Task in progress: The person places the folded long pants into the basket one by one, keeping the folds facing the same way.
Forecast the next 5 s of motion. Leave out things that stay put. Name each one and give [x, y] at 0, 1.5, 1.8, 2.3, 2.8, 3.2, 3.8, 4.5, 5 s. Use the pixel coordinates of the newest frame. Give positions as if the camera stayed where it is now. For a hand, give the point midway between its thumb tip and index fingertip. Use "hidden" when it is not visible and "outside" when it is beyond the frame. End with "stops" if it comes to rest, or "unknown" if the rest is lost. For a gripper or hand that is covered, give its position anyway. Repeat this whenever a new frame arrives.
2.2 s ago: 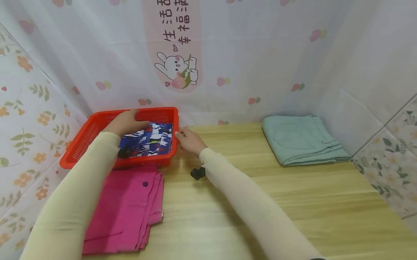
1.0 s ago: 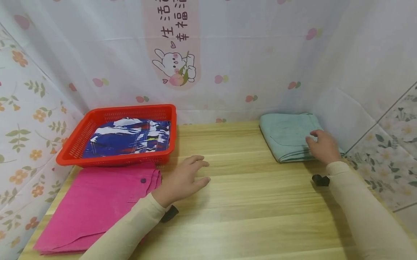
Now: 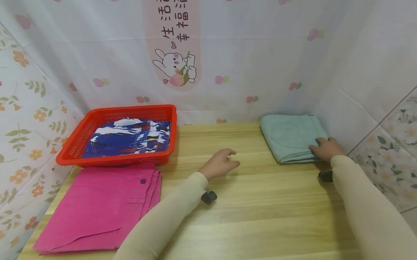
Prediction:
folded mint green pants: [296, 137] [284, 148] [280, 151] [281, 151] [281, 152] [280, 153] stops
left hand: [241, 157] [265, 151] [262, 154] [262, 154] [259, 153] [255, 154] [259, 155] [256, 155] [256, 155]
right hand: [319, 142] [307, 151] [309, 151] [311, 146] [312, 145] [311, 148] stops

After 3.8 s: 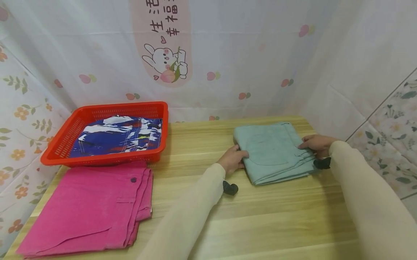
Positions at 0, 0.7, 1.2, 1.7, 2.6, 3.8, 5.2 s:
folded mint green pants: [272, 152] [272, 152] [272, 152] [272, 150] [260, 143] [239, 137] [224, 140]
left hand: [252, 152] [249, 152] [248, 152] [247, 148] [232, 141] [207, 133] [195, 134]
right hand: [301, 147] [302, 149] [302, 146] [301, 146] [291, 136] [272, 129] [256, 131]

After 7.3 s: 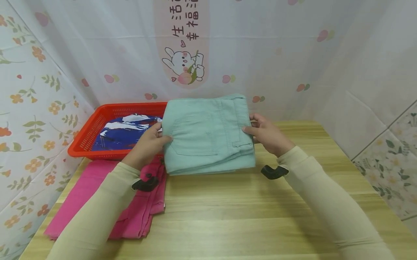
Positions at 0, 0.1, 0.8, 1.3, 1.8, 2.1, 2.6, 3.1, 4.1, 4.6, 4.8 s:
folded mint green pants: [208, 135] [207, 134] [193, 130] [183, 125] [171, 122] [165, 121] [154, 115] [140, 109] [130, 117] [132, 128] [136, 129]
left hand: [172, 130] [171, 130] [157, 125] [146, 120] [136, 118] [129, 116] [119, 109] [104, 103] [95, 113] [100, 125] [103, 134]
right hand: [245, 125] [243, 125] [231, 120] [220, 114] [210, 113] [203, 112] [193, 107] [179, 102] [169, 114] [171, 120] [176, 119]

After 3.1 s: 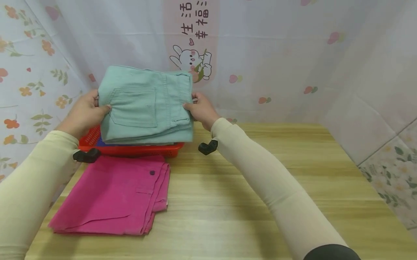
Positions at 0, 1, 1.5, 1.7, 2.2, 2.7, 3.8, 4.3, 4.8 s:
folded mint green pants: [147, 106] [136, 114] [138, 126] [141, 126] [145, 126] [147, 126] [142, 126] stops
left hand: [111, 100] [102, 108] [106, 121] [109, 130] [124, 144] [137, 138] [175, 131] stops
right hand: [186, 101] [175, 112] [177, 119] [182, 117] [184, 125] [184, 125] [186, 126] stops

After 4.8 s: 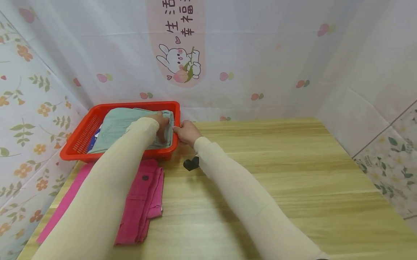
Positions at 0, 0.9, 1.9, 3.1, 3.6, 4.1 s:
left hand: [167, 133] [135, 126] [122, 141] [123, 149] [121, 149] [111, 135]

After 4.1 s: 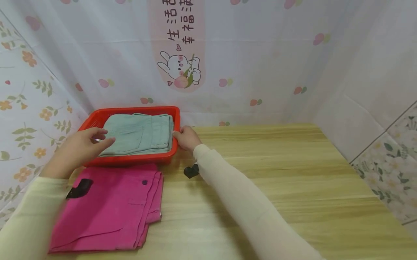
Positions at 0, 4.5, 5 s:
right hand: [177, 135] [138, 192] [141, 194]

